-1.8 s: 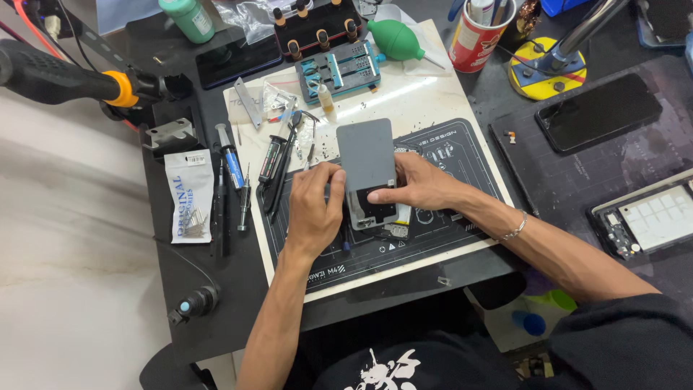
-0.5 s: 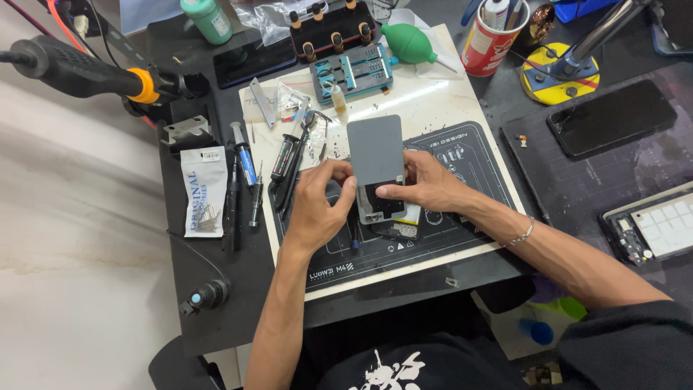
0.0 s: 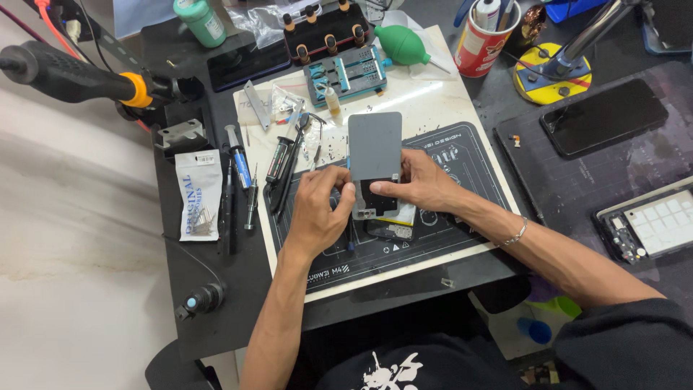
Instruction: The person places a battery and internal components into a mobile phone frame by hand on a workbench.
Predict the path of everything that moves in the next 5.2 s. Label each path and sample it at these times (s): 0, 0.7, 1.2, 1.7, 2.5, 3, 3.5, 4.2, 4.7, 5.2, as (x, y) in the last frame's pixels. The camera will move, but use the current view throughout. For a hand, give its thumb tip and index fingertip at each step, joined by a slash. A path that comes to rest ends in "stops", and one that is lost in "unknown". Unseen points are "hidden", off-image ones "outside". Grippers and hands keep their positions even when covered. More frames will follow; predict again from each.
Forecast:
gray phone back cover: (375, 165) (377, 161) (380, 151) (385, 148) (386, 145) (386, 147) (381, 155) (374, 163) (367, 160) (349, 150)
left hand: (351, 186)/(349, 183) (354, 181)/(350, 178) (353, 194)/(351, 174) (353, 198)/(350, 191) (348, 180)/(346, 186) (354, 184)/(350, 185) (353, 174)/(345, 188) (351, 171)/(348, 178) (351, 173)/(345, 176) (331, 162)/(327, 169)
right hand: (375, 188)/(374, 169) (376, 185)/(373, 166) (378, 176)/(380, 161) (379, 174)/(382, 159) (380, 168)/(383, 156) (379, 170)/(383, 157) (377, 182)/(378, 166) (375, 190)/(375, 168) (373, 186)/(373, 172) (379, 197)/(365, 170)

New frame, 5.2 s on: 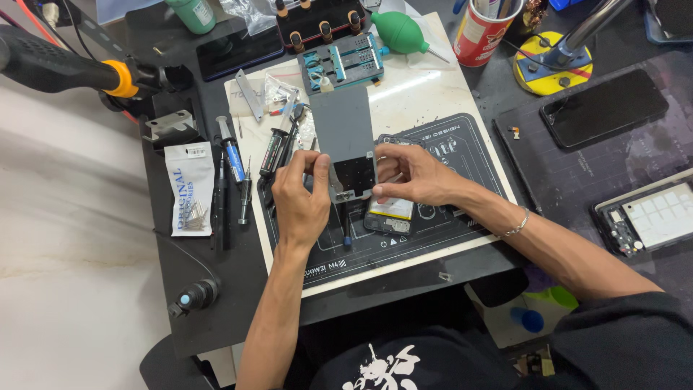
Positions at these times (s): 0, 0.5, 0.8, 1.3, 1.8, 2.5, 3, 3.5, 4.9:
gray phone back cover: (345, 144) (345, 145) (346, 144) (361, 124) (363, 111) (369, 116) (368, 122) (368, 184) (349, 177)
black phone frame with battery: (392, 202) (392, 202) (392, 202) (392, 202) (392, 202) (392, 202) (392, 202) (392, 202) (399, 187)
blue-capped precision screwdriver: (344, 211) (344, 211) (344, 211) (344, 211) (340, 194) (320, 188) (311, 184) hidden (314, 175)
left hand: (327, 157)/(323, 163) (327, 159)/(323, 164) (327, 159)/(324, 164) (338, 176)/(329, 187) (346, 194)/(332, 201) (321, 196)/(308, 200) (314, 194)/(299, 201) (313, 163)/(315, 146) (327, 177)/(322, 177)
right hand: (376, 193)/(362, 164) (374, 196)/(363, 163) (375, 194)/(363, 161) (381, 173)/(376, 152) (390, 150)/(387, 143) (405, 127)/(398, 130) (402, 131)/(395, 131) (391, 159)/(379, 150) (430, 178)/(421, 134)

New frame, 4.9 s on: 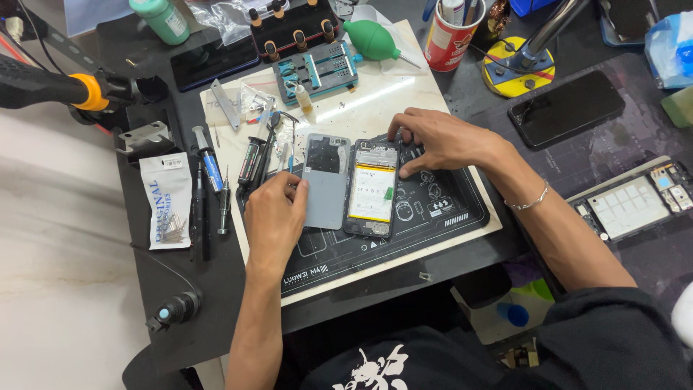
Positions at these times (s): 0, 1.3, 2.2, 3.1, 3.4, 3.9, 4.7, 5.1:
gray phone back cover: (325, 181) (337, 165) stops
left hand: (304, 182)/(299, 183) (365, 249)/(350, 203) (357, 195)/(348, 163) (353, 169)/(356, 144) (354, 171)/(356, 145) (356, 167)/(358, 147) (351, 169)/(356, 142) (358, 181)/(355, 158)
right hand: (405, 180)/(395, 138) (401, 148)/(395, 137) (395, 142)/(398, 137) (398, 140)/(400, 135) (399, 140)/(402, 133) (398, 143)/(400, 137) (395, 141)/(397, 136) (405, 142)/(401, 132)

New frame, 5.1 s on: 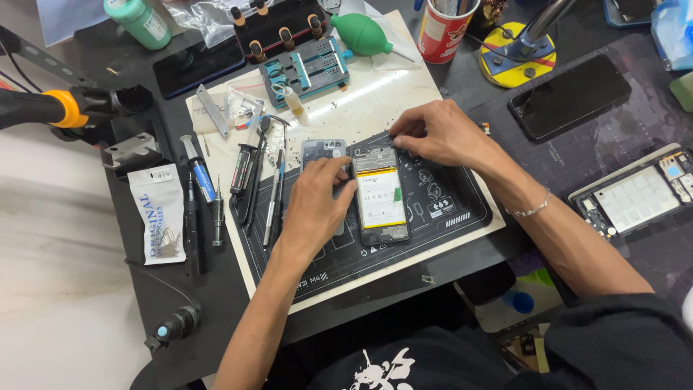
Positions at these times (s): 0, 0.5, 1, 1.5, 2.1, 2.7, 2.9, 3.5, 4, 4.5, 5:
black phone frame with battery: (380, 195) (378, 191) (381, 188) (379, 190) (381, 172) (377, 164) stops
left hand: (352, 186)/(348, 163) (352, 180)/(347, 153) (352, 190)/(346, 156) (354, 208)/(348, 166) (353, 189)/(352, 177) (351, 184)/(347, 170) (349, 182)/(347, 174) (351, 183)/(348, 170) (350, 181)/(349, 170) (349, 179)/(349, 175) (350, 182)/(349, 176)
right hand: (400, 142)/(396, 131) (393, 159)/(387, 126) (394, 160)/(385, 137) (392, 158)/(380, 140) (392, 146)/(381, 130) (390, 170)/(377, 132) (390, 186)/(372, 132) (390, 183)/(375, 131) stops

